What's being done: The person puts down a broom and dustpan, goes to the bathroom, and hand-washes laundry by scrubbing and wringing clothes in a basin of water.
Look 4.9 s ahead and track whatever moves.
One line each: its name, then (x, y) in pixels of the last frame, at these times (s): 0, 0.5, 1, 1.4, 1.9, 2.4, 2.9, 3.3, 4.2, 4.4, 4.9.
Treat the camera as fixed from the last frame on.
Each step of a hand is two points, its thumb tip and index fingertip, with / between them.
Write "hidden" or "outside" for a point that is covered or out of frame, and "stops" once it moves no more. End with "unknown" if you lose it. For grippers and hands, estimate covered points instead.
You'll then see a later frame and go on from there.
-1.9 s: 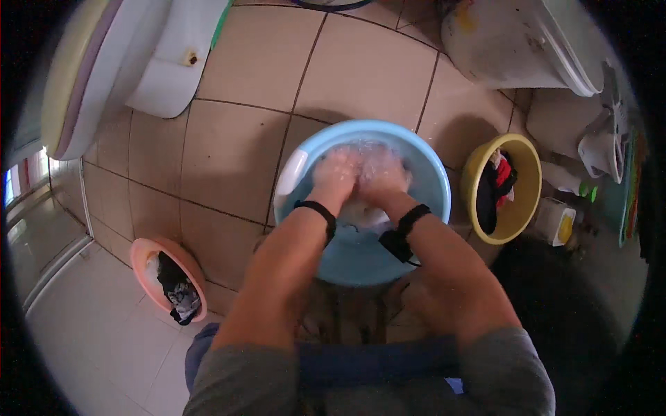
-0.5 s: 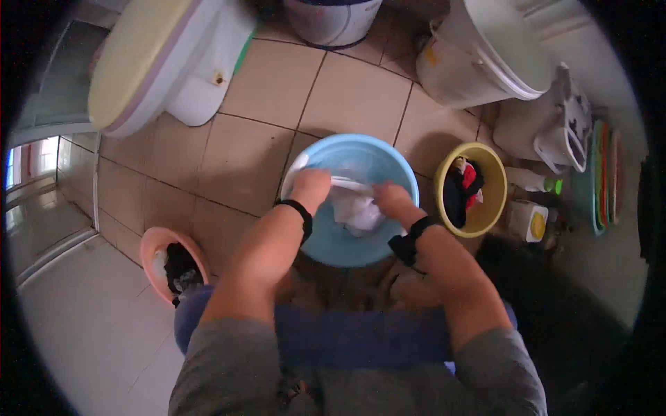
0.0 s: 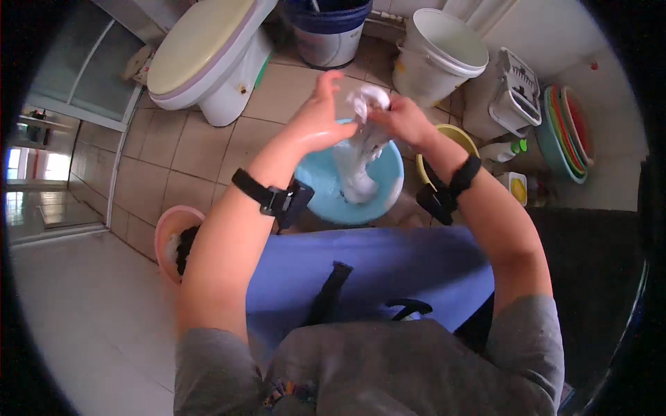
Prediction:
thin white garment: (359, 146) (410, 72) (384, 120) (330, 142) (343, 136) (377, 156) (370, 161) (364, 146) (363, 161) (357, 163) (357, 141)
left hand: (358, 125)/(351, 88) (371, 138)/(363, 127) (318, 123)/(316, 105) (266, 128)/(277, 110) (313, 110)/(317, 88) (380, 159)/(391, 140) (358, 160)/(366, 124) (342, 115)/(333, 98) (365, 125)/(358, 122) (360, 132)/(354, 129) (355, 113)/(340, 95)
right hand: (365, 117)/(367, 114) (455, 40)/(433, 32) (450, 91)/(437, 89) (391, 122)/(384, 123) (387, 125)/(373, 128) (398, 138)/(359, 146) (383, 128)/(363, 135) (389, 112)/(348, 124) (359, 157)/(341, 154) (346, 162)/(339, 161) (351, 146)/(341, 145)

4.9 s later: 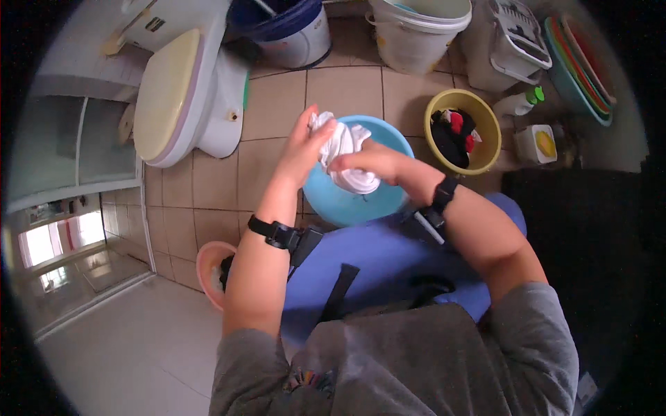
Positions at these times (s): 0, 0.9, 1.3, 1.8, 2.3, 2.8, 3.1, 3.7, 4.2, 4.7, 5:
thin white garment: (344, 152) (346, 157) (361, 165) (367, 127) (203, 204) (219, 260) stops
white terry towel: (215, 277) (215, 277) (215, 277) (215, 277) (215, 277) (215, 277) (221, 271) (168, 279) (292, 189) (397, 143) (387, 131)
left hand: (330, 124)/(313, 104) (329, 128)/(336, 119) (358, 133)/(353, 127) (357, 128)/(355, 127) (174, 204)/(169, 204) (218, 282)/(215, 283) (218, 280)/(214, 282) (162, 282)/(165, 279) (261, 214)/(257, 178) (309, 153)/(329, 157) (316, 152)/(341, 155)
right hand: (336, 163)/(330, 159) (360, 182)/(335, 169) (343, 190)/(343, 175) (343, 173)/(340, 158) (364, 142)/(363, 126) (379, 164)/(380, 160) (398, 171)/(402, 169) (378, 167)/(381, 162) (329, 211)/(306, 177) (463, 103)/(435, 88) (445, 90)/(415, 83)

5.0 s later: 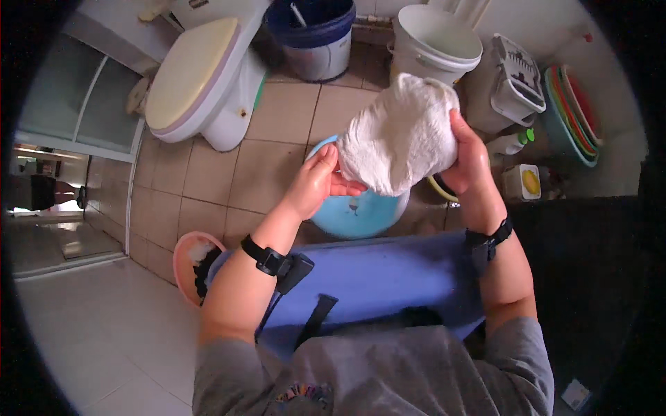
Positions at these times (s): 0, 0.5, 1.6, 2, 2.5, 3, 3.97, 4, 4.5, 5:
white terry towel: (400, 135) (421, 119) (393, 141) (389, 159) (386, 156) (393, 155) (378, 154) (377, 154) (371, 171) (386, 147)
left hand: (335, 141)/(354, 151) (351, 154)/(360, 145) (369, 154)/(356, 134) (358, 157)/(351, 154) (358, 145)/(351, 142) (364, 164)/(357, 156) (321, 134)/(337, 132) (329, 143)/(340, 141) (351, 195)/(350, 179) (338, 162)/(341, 154)
right hand: (453, 107)/(428, 99) (458, 98)/(441, 90) (427, 123)/(426, 116) (430, 113)/(430, 114) (446, 122)/(424, 110) (414, 128)/(395, 115) (392, 137)/(387, 122) (390, 137)/(386, 122) (390, 141)/(387, 122) (397, 134)/(393, 120)

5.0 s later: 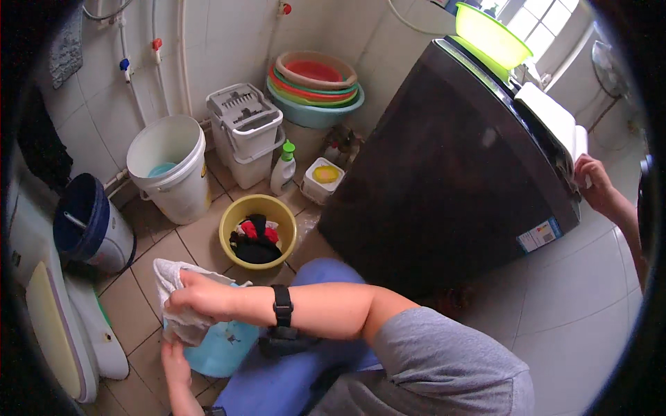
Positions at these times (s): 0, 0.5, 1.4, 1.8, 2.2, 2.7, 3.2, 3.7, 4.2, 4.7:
white terry towel: (185, 302) (193, 309) (182, 320) (194, 336) (172, 341) (192, 333) (212, 320) (217, 319) (210, 319) (205, 333)
left hand: (178, 334)/(176, 323) (169, 333)/(166, 325) (128, 342)/(135, 341) (126, 357)/(133, 357) (122, 379)/(125, 380) (168, 363)/(167, 362) (218, 334)/(208, 316) (223, 318)/(210, 311) (223, 346)/(209, 335) (188, 326)/(205, 325)
right hand: (169, 304)/(163, 291) (184, 292)/(176, 284) (193, 265)/(198, 260) (204, 278)/(209, 274) (190, 264)/(190, 256) (212, 284)/(212, 281) (230, 328)/(214, 314) (232, 326)/(221, 314) (225, 315)/(221, 295) (203, 339)/(204, 338)

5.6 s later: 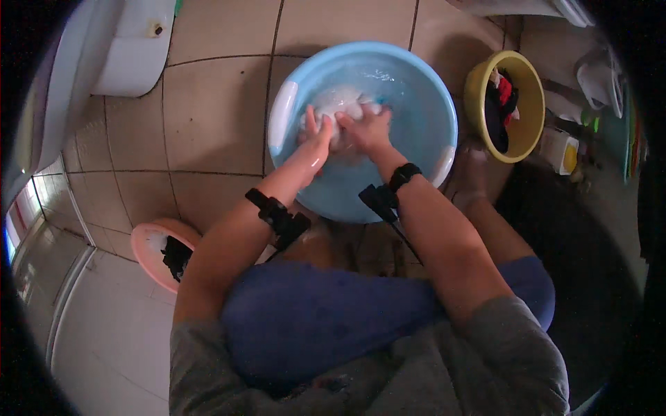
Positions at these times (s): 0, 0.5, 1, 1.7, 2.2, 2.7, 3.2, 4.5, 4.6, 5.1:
white terry towel: (341, 112) (319, 136) (343, 119) (351, 144) (329, 122) (352, 146) (331, 116) (353, 113) (351, 108) (349, 127)
left hand: (322, 116)/(306, 115) (314, 124)/(329, 121) (327, 116)/(310, 106) (338, 131)/(338, 122) (312, 99)/(315, 97) (337, 128)/(342, 127) (309, 100)/(305, 100) (324, 124)/(322, 123) (325, 123)/(322, 123) (306, 150)/(314, 133)
right hand: (342, 118)/(357, 96) (308, 142)/(317, 136) (355, 114)/(372, 100) (350, 122)/(357, 110) (324, 139)/(328, 126) (354, 111)/(358, 121) (323, 135)/(334, 120) (366, 132)/(369, 117) (367, 128)/(369, 117) (383, 152)/(378, 114)

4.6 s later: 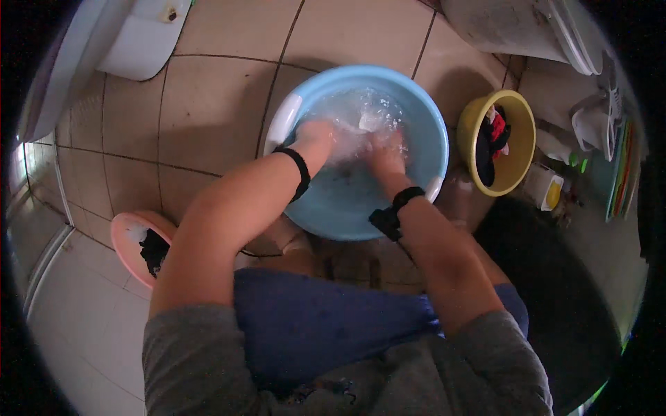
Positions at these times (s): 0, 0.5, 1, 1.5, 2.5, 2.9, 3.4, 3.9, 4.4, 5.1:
white terry towel: (354, 127) (352, 146) (445, 328) (479, 398) (478, 304) (453, 330) (458, 323) (439, 272) (469, 335) (466, 263)
left hand: (326, 137)/(323, 137) (305, 162)/(316, 146) (253, 354)/(209, 265) (456, 329)/(483, 244) (473, 306)/(537, 260) (459, 366)/(501, 372) (483, 385)/(538, 348) (447, 196)/(478, 141) outside/(571, 194) (509, 221)/(512, 189)
right hand: (366, 148)/(369, 138) (380, 176)/(381, 138) (469, 345)/(534, 268) unknown

